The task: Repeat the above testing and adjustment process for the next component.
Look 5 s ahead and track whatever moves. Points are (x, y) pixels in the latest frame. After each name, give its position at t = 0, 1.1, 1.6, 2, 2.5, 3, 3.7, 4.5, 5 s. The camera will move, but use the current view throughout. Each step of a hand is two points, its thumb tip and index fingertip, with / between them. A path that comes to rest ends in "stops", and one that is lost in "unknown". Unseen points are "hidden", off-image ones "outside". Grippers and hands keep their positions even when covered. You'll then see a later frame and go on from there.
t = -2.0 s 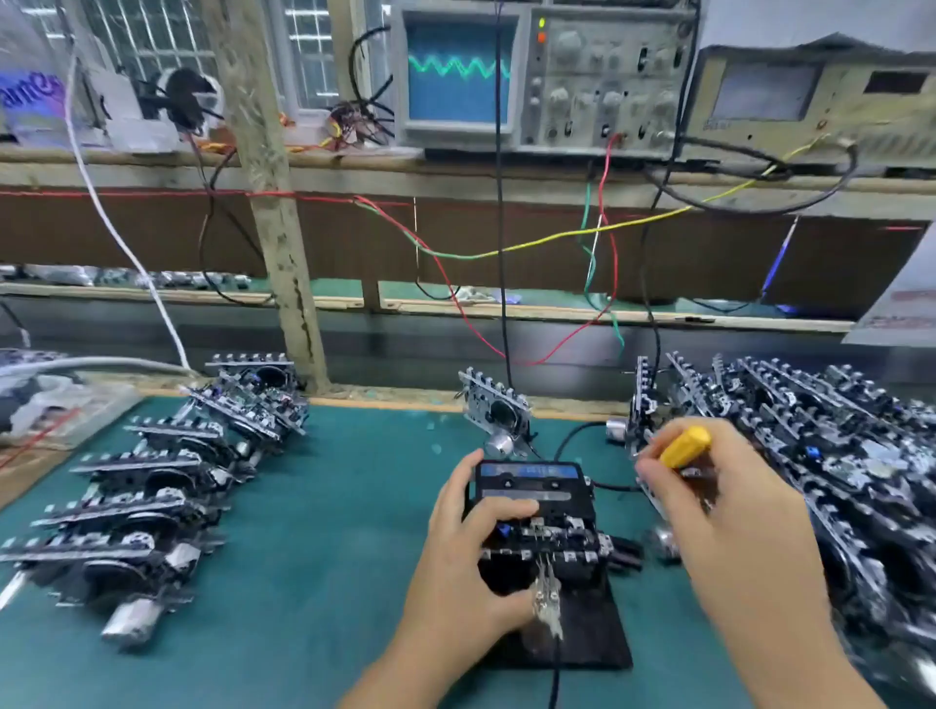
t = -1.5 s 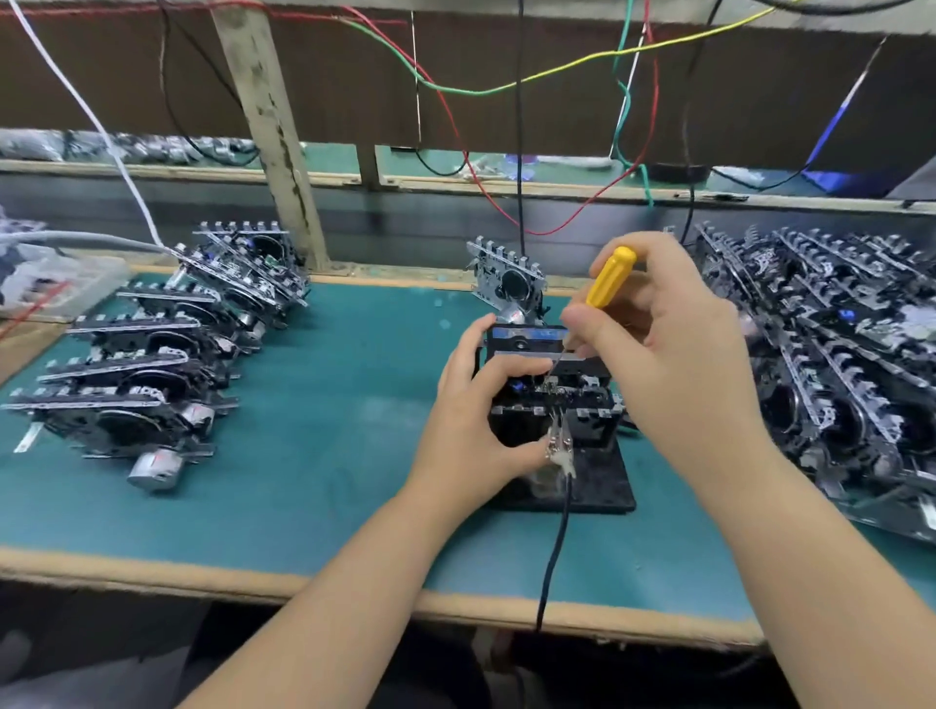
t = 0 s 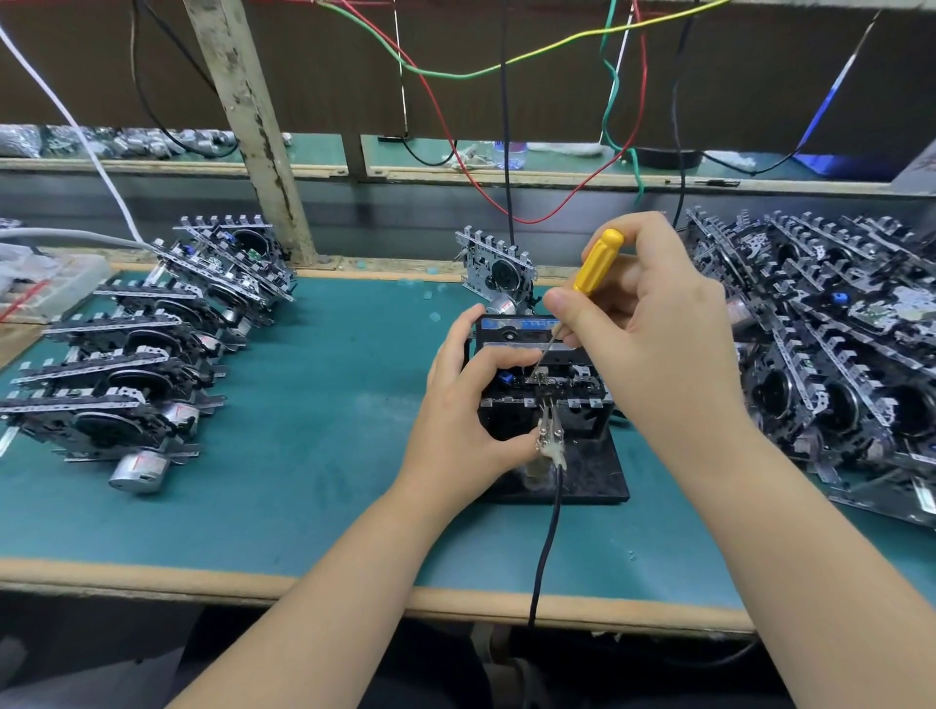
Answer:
yellow-handled screwdriver: (592, 269) (577, 260) (566, 257) (559, 259) (564, 261) (635, 350) (638, 372) (642, 376) (744, 341)
black cassette tape with blue label: (518, 336) (535, 338) (535, 339) (517, 332) (516, 333) (538, 331) (545, 335) (544, 336) (556, 334)
cassette deck mechanism with motor: (541, 386) (548, 393) (546, 396) (541, 393) (543, 395) (545, 382) (551, 392) (550, 392) (564, 384)
metal test probe clip with black cable: (551, 436) (550, 433) (551, 437) (557, 427) (560, 431) (575, 429) (589, 439) (579, 439) (604, 522)
left hand: (546, 433)/(546, 356) (548, 433)/(543, 360) (543, 435)/(542, 368) (552, 432)/(543, 355) (550, 439)/(539, 359) (557, 440)/(544, 361) (565, 449)/(556, 368) (550, 447)/(558, 370) (535, 404)/(552, 350)
right hand: (554, 287)/(595, 265) (566, 259)/(552, 228) (556, 252)/(538, 228) (514, 265)/(530, 243) (523, 273)/(559, 264) (612, 343)/(588, 344) (586, 404)/(597, 346) (587, 406)/(600, 345) (706, 334)/(699, 366)

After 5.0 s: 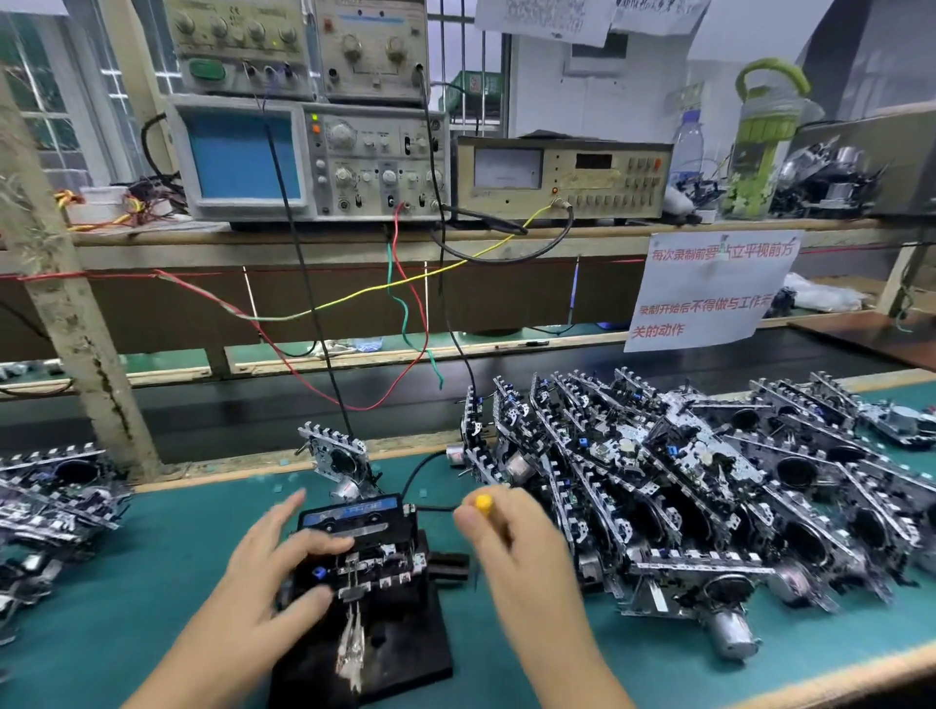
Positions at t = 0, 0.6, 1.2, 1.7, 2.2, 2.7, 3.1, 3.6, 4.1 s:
yellow-handled screwdriver: (483, 504) (533, 481) (474, 494) (475, 497) (456, 487) (453, 472) (455, 481) (460, 481) (453, 486)
cassette deck mechanism with motor: (366, 569) (345, 509) (316, 547) (314, 548) (302, 531) (315, 543) (310, 534) (311, 545) (307, 550)
left hand: (336, 597)/(355, 538) (328, 463)/(366, 458) (259, 529)/(319, 492) (269, 539)/(326, 506) (292, 548)/(270, 460) (276, 528)/(319, 507) (295, 542)/(294, 478) (274, 540)/(318, 508) (270, 542)/(310, 505)
right hand: (453, 505)/(459, 531) (518, 470)/(516, 477) (459, 484)/(460, 491) (461, 485)/(460, 493) (435, 477)/(442, 487) (422, 470)/(425, 478) (429, 473)/(426, 485) (447, 467)/(448, 470) (441, 476)/(445, 477)

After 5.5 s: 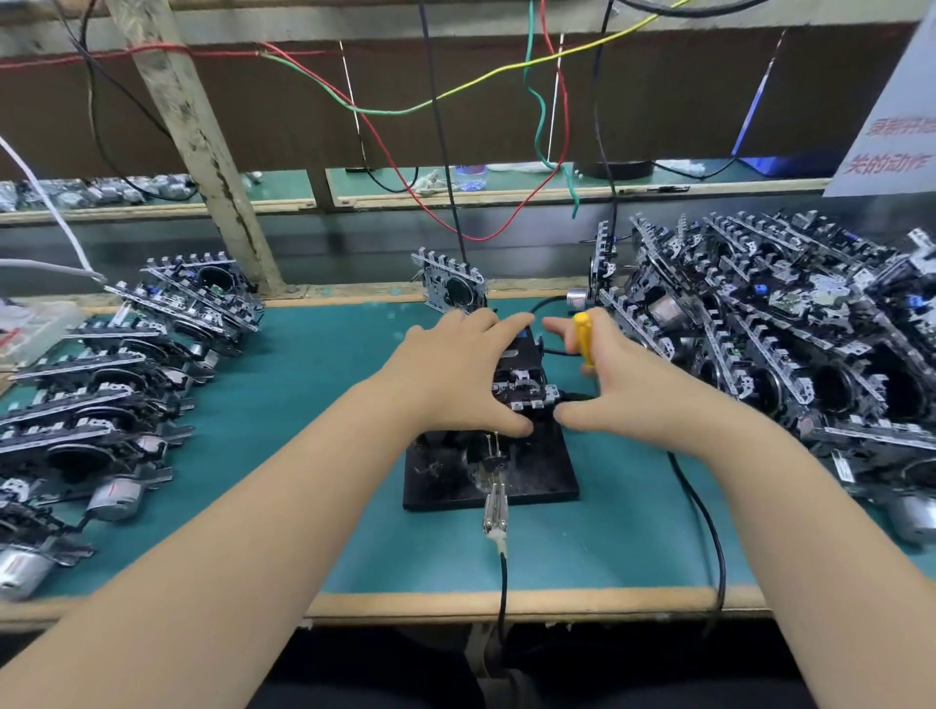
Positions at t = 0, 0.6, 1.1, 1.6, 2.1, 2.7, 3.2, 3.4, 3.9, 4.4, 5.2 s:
yellow-handled screwdriver: (584, 339) (581, 361) (576, 380) (575, 378) (573, 376) (573, 373) (571, 374) (571, 374) (568, 374) (570, 375) (577, 374)
black cassette tape with blue label: (518, 348) (475, 348) (476, 350) (476, 344) stops
cassette deck mechanism with motor: (515, 395) (484, 393) stops
metal test probe clip with black cable: (496, 512) (492, 507) (486, 440) (486, 431) (489, 436) stops
left hand: (532, 424)/(530, 307) (478, 475)/(465, 365) (513, 448)/(480, 377) (519, 444)/(474, 365) (522, 451)/(479, 367) (514, 449)/(483, 374) (514, 453)/(486, 376) stops
right hand: (552, 411)/(568, 361) (560, 399)/(554, 369) (529, 416)/(533, 369) (514, 422)/(516, 365) (513, 417)/(526, 364) (514, 410)/(526, 364) stops

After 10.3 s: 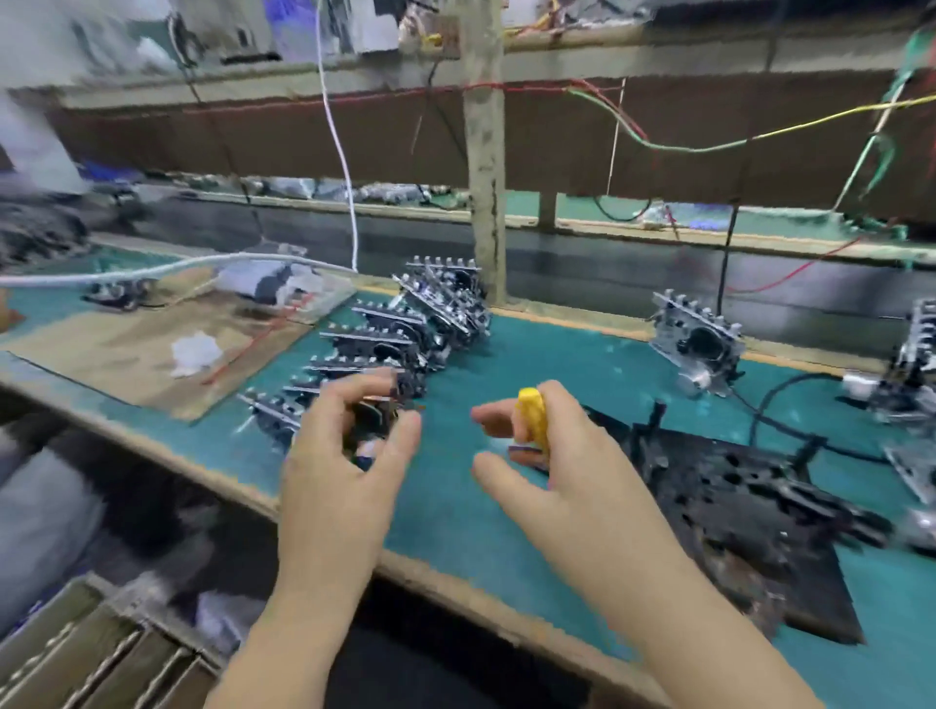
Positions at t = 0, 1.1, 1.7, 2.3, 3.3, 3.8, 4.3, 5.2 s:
yellow-handled screwdriver: (534, 420) (825, 397) (850, 410) (874, 419) (880, 430) (883, 445) (931, 498) (903, 502)
black cassette tape with blue label: (608, 434) (608, 434) (608, 434) (809, 432) (794, 437) (786, 429) (806, 390) (874, 419)
cassette deck mechanism with motor: hidden (746, 447) (746, 457) (743, 472) (747, 474) (752, 483) (760, 475) (763, 480)
metal test probe clip with black cable: hidden (758, 623) (758, 623) (758, 623) (756, 618) (759, 543) (767, 529) (765, 539)
left hand: (417, 415)/(401, 389) (689, 487)/(692, 333) (669, 491)/(661, 372) (728, 441)/(756, 415) (741, 594)/(755, 450) (746, 541)/(759, 463) (779, 527)/(762, 426) (784, 554)/(765, 454)
right hand: (499, 454)/(528, 440) (767, 499)/(801, 423) (808, 537)/(825, 429) (810, 529)/(839, 433) (788, 416)/(834, 425) (786, 428)/(818, 437) (898, 525)/(873, 528) (865, 540)/(831, 447)

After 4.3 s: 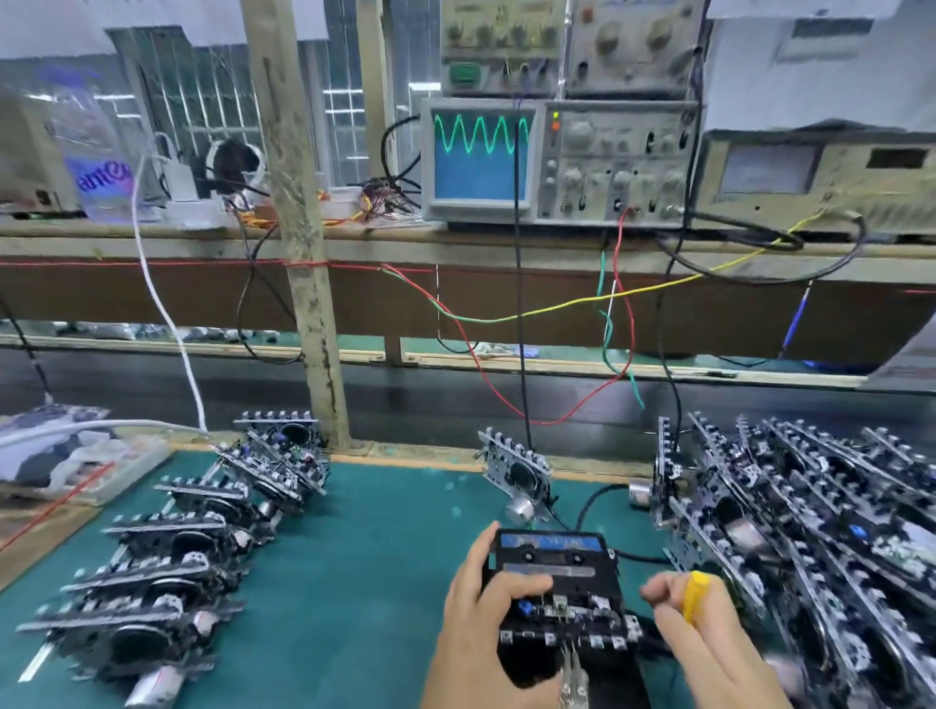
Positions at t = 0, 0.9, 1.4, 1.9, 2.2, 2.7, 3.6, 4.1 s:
yellow-handled screwdriver: (693, 599) (663, 621) (661, 618) (662, 622) (662, 619) (664, 624) (785, 628) (740, 623)
black cassette tape with blue label: (551, 558) (598, 578) (602, 586) (608, 590) (607, 588) (606, 587) (627, 597) hidden
cassette deck mechanism with motor: (563, 620) (566, 624) (564, 622) (566, 622) (565, 622) (565, 623) (590, 613) (500, 604)
metal test probe clip with black cable: (572, 683) (572, 695) (565, 686) (567, 688) (566, 685) (568, 688) outside outside
left hand: (586, 672)/(556, 570) (594, 701)/(564, 596) (582, 693)/(567, 599) (584, 697)/(571, 601) (585, 696)/(567, 599) (586, 701)/(568, 600) (616, 649)/(626, 521) (474, 528)/(542, 539)
right hand: (682, 629)/(662, 641) (647, 668)/(609, 578) (650, 683)/(613, 581) (616, 666)/(608, 577) (618, 659)/(608, 579) (620, 656)/(613, 582) (752, 618)/(754, 614) (723, 607)/(710, 611)

